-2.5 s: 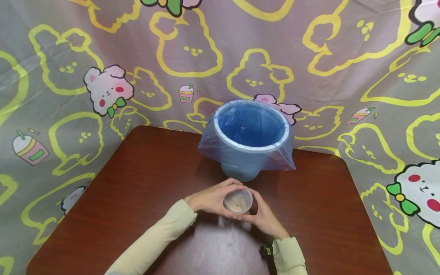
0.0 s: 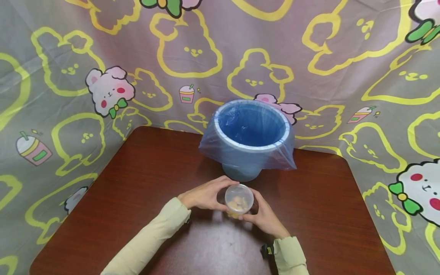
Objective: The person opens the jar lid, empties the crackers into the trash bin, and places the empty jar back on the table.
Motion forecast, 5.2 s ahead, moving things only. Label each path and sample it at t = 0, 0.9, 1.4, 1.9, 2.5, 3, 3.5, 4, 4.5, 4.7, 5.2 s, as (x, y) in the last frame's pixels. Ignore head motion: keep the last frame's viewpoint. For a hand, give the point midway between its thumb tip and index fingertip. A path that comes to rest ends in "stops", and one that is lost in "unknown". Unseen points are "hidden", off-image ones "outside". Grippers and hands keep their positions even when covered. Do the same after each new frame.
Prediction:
left hand: (234, 198) (241, 202) (245, 204) (246, 204) (246, 205) (245, 204) (243, 204) (241, 204) (238, 203) (237, 203) (234, 200)

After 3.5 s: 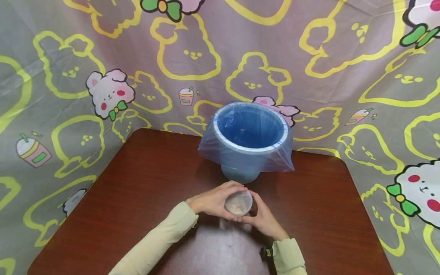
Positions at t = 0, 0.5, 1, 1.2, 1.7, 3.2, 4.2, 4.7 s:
left hand: (242, 206) (240, 205) (237, 204) (236, 204) (233, 202) (236, 202) (246, 206) (242, 206)

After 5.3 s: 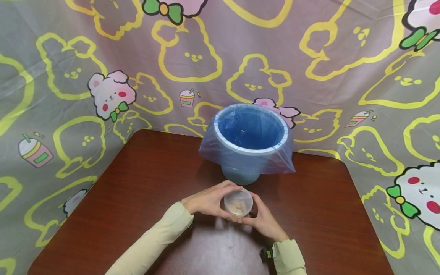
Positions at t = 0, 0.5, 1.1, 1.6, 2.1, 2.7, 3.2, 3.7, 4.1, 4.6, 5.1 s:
left hand: (237, 205) (233, 204) (229, 200) (230, 199) (235, 201) (245, 207) (247, 208) (246, 208) (243, 207) (239, 205) (234, 203)

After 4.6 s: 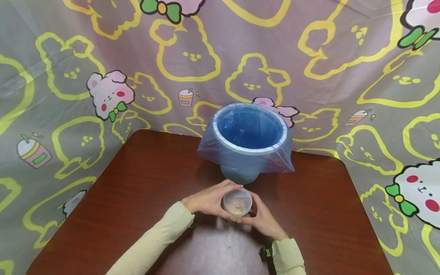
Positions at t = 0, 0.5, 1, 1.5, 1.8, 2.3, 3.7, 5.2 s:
translucent round jar lid: (238, 202) (238, 201) (238, 200) (238, 200) (238, 200) (238, 202) (238, 200) (206, 194)
left hand: (238, 204) (234, 202) (229, 200) (229, 198) (231, 199) (241, 205) (244, 204) (213, 197)

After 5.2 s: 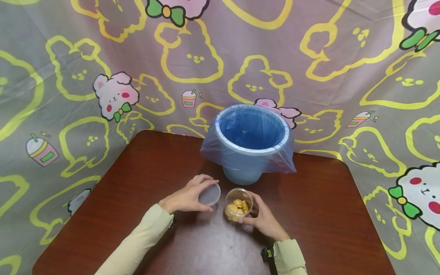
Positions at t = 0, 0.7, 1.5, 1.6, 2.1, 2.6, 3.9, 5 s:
translucent round jar lid: (208, 194) (193, 194) (187, 198) stops
left hand: (215, 197) (201, 195) (195, 200) (194, 201) (194, 202) (193, 203) (199, 185) (212, 133)

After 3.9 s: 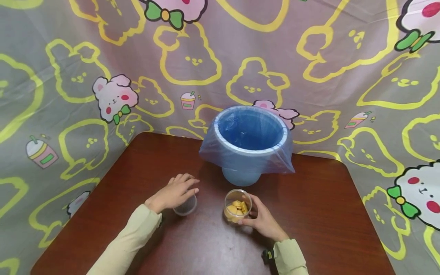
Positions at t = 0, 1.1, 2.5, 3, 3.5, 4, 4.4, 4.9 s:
left hand: (199, 186) (211, 134) (233, 120) unknown

